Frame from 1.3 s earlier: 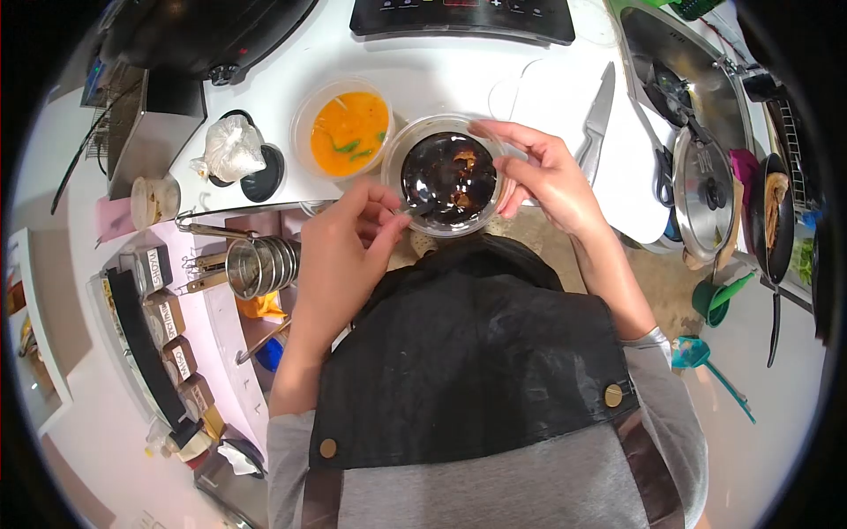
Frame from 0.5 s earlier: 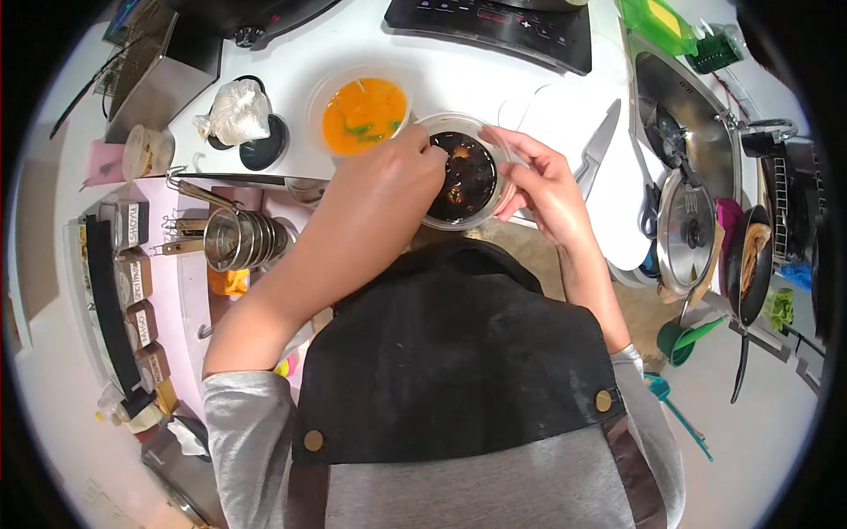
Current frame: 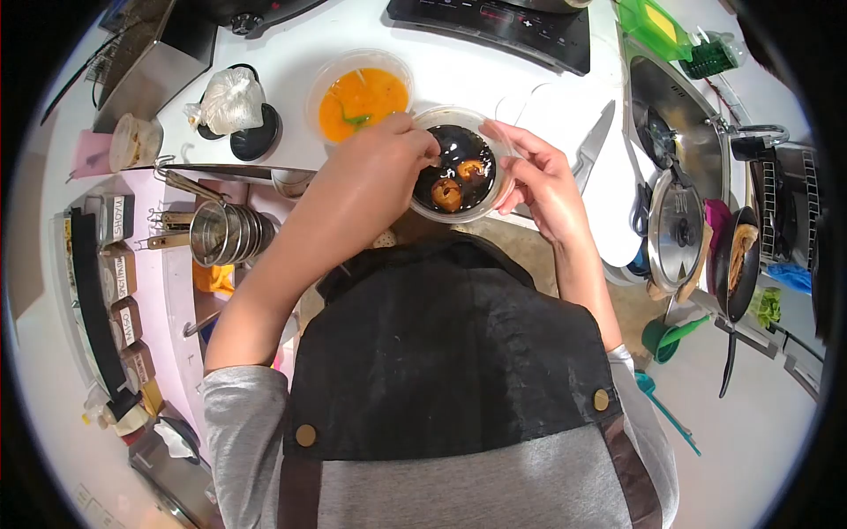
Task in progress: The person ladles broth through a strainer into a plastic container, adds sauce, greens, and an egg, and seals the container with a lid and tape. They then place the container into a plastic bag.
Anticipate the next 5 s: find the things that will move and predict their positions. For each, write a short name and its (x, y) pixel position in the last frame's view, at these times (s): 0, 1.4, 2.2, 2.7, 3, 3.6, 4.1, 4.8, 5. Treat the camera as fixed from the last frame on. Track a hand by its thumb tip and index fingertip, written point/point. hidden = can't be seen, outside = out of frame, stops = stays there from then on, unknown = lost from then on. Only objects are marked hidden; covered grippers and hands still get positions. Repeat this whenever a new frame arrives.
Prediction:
clear plastic tub of dark marinade: (457, 165) (450, 163) (451, 165) (451, 166) (451, 167) (597, 124) (628, 17) outside (610, 7)
metal spoon: hidden (429, 186) (329, 112) (333, 91) (331, 88) hidden hidden hidden hidden
brown marinated egg: (446, 194) (483, 183) (386, 85) (388, 97) (388, 97) hidden hidden hidden hidden
left hand: (422, 160)/(427, 153) (380, 193)/(390, 179) (261, 136)/(275, 121) (285, 110)/(293, 94) (273, 126)/(286, 104) (562, 298)/(614, 255) unknown
right hand: (507, 165)/(489, 130) (515, 150)/(491, 130) (525, 143)/(493, 132) (525, 146)/(493, 131) (508, 163)/(489, 136) (671, 147)/(650, 105) (665, 32)/(661, 27) (647, 14)/(634, 9) (625, 50)/(634, 60)

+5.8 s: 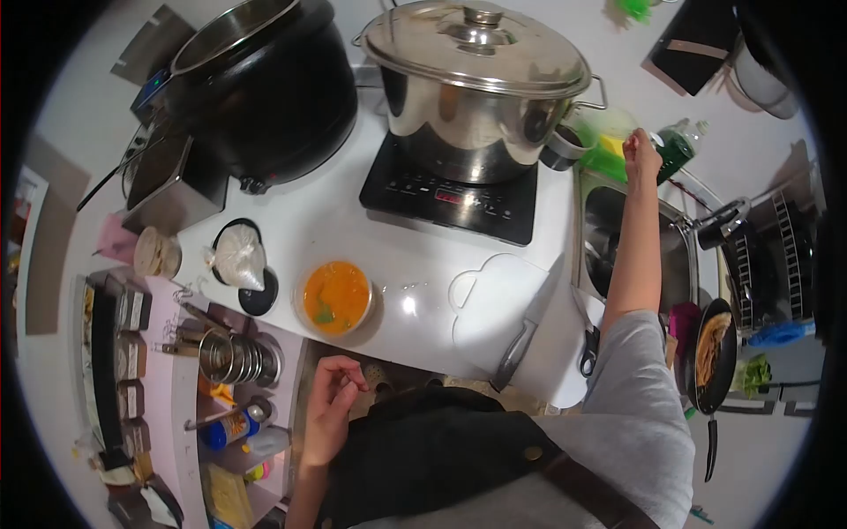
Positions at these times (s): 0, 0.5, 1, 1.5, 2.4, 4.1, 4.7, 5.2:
left hand: (355, 387)/(355, 367) (321, 403)/(321, 383) (149, 377)/(149, 371) unknown
right hand: (632, 129)/(634, 134) (604, 120)/(601, 125) (651, 174)/(651, 175) (284, 248)/(309, 214) unknown

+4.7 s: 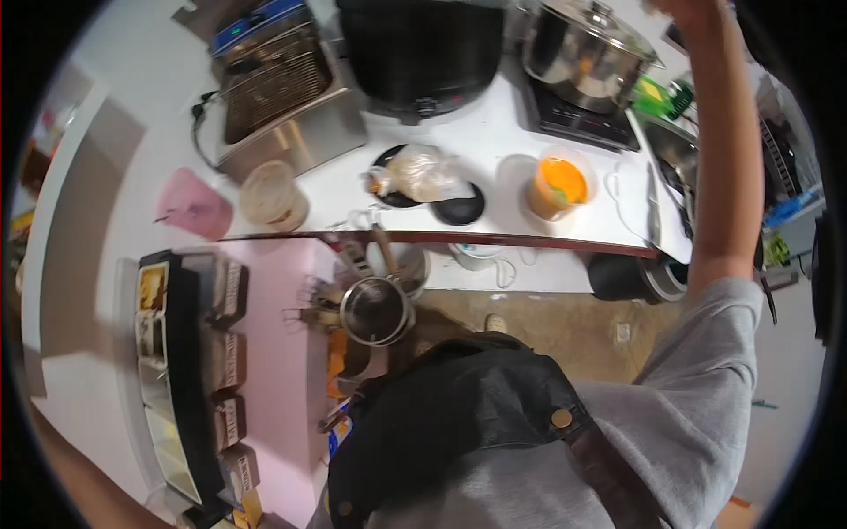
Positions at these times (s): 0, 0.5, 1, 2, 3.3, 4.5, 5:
clear plastic container of orange soup: (559, 185) (559, 185) (569, 181) (585, 190) (552, 189) (532, 168) (532, 168)
round clear plastic lid: hidden (586, 142) (563, 172) (576, 179) (545, 176) (534, 162) (534, 162)
steel pot lid with black knob: hidden (714, 221) (714, 221) (714, 221) (726, 231) (586, 5) hidden

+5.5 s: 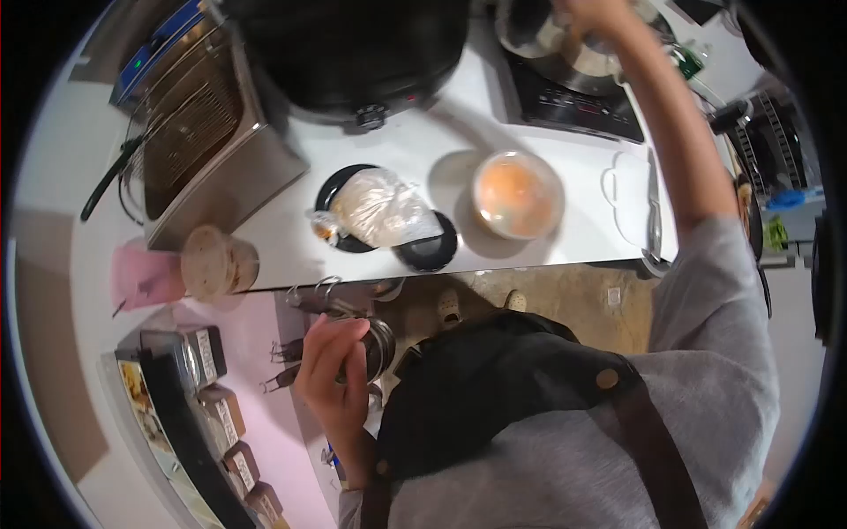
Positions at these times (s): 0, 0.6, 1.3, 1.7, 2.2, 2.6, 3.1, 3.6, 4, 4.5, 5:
clear plastic container of orange soup: (515, 197) (518, 199) (566, 206) (573, 210) stops
round clear plastic lid: (517, 194) (520, 191) (578, 204) (589, 206) stops
brown cloth pot holder: (713, 234) (713, 234) (711, 225) (748, 196) hidden outside stops
black frying pan with pork belly: (751, 218) (751, 218) (751, 218) (751, 218) (751, 218) (751, 218) (743, 218) (734, 218) (733, 219) (730, 212) (748, 222)
magenta cloth: (724, 197) (724, 197) (724, 197) (724, 197) (724, 197) (724, 197) (722, 206) (739, 204) (750, 204) (791, 176) (645, 201)
left hand: (356, 341)/(361, 326) (539, 183)/(544, 156) (608, 214)/(599, 170) (729, 218)/(750, 185) unknown
right hand: outside (559, 174)/(543, 171) (709, 242)/(717, 245) (769, 229)/(767, 215) (780, 216)/(786, 206) (764, 306)/(761, 306) (774, 305)/(771, 304) (773, 304)/(770, 302) (773, 304)/(769, 303) (772, 298)/(770, 290) (770, 285)/(769, 285)

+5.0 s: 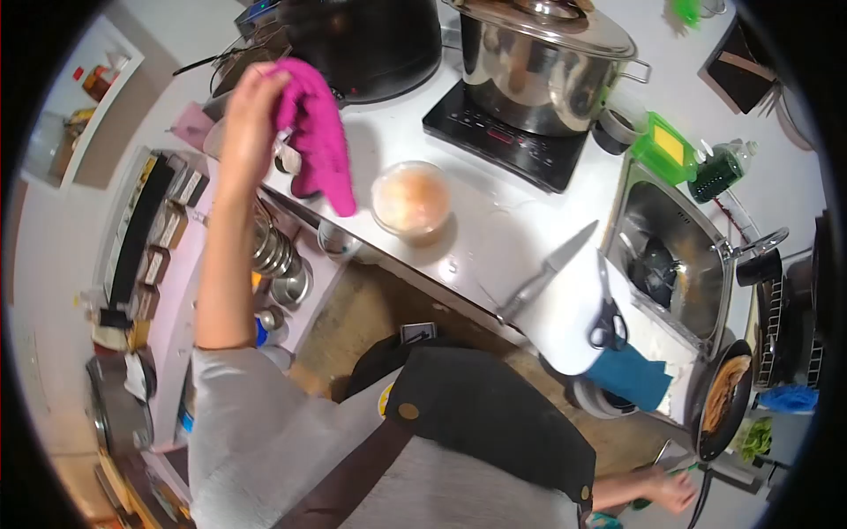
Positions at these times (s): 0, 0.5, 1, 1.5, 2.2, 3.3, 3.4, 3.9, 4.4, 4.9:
clear plastic container of orange soup: (412, 202) (418, 205) (412, 171) (384, 143) stops
round clear plastic lid: (410, 197) (409, 195) (404, 162) (378, 132) stops
magenta cloth: (318, 132) (376, 119) (355, 211) (467, 201) (449, 205) stops
white cutting board: (562, 294) (562, 294) (562, 294) (562, 294) (569, 308) hidden hidden hidden hidden (617, 332)
left hand: (284, 77)/(293, 72) (399, 119)/(389, 102) (366, 225)/(364, 204) (471, 216)/(479, 205) (536, 308)/(556, 259) (583, 500)/(595, 499) (555, 457)/(557, 457) outside unknown
right hand: (696, 486)/(697, 487) (424, 213)/(445, 188) (421, 175)/(434, 162) (424, 157)/(449, 139) (619, 355)/(632, 372) (374, 520)/(372, 515) (355, 503)/(354, 501) outside outside outside

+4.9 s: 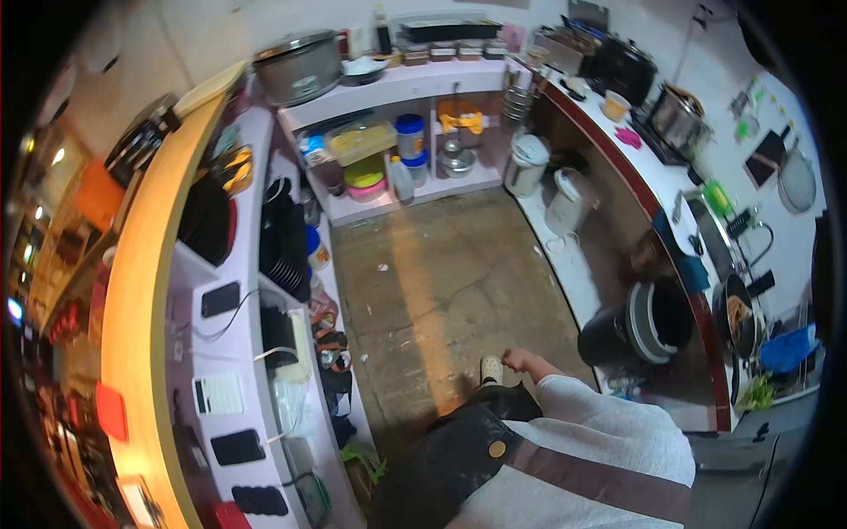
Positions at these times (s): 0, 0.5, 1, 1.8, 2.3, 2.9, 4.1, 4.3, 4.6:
black tape dispenser: hidden hidden (591, 84) (655, 153) (650, 147) (645, 155) stops
strip of clear tape: hidden hidden hidden hidden (639, 148) (613, 128) (618, 102) stops
left hand: (141, 502)/(121, 518) (428, 82)/(220, 123) (572, 94)/(567, 75) (646, 144)/(649, 145) (646, 145)/(638, 149) (603, 110)/(598, 113) (600, 88)/(598, 91) (602, 98)/(603, 99) (603, 98)/(604, 97)
right hand: (503, 364)/(505, 363) (503, 238)/(492, 219) (575, 130)/(580, 118) (643, 159)/(655, 169) (630, 146)/(642, 154) (634, 144)/(630, 148) (635, 116)/(632, 117) (625, 118)/(622, 119) (625, 120)/(628, 125)

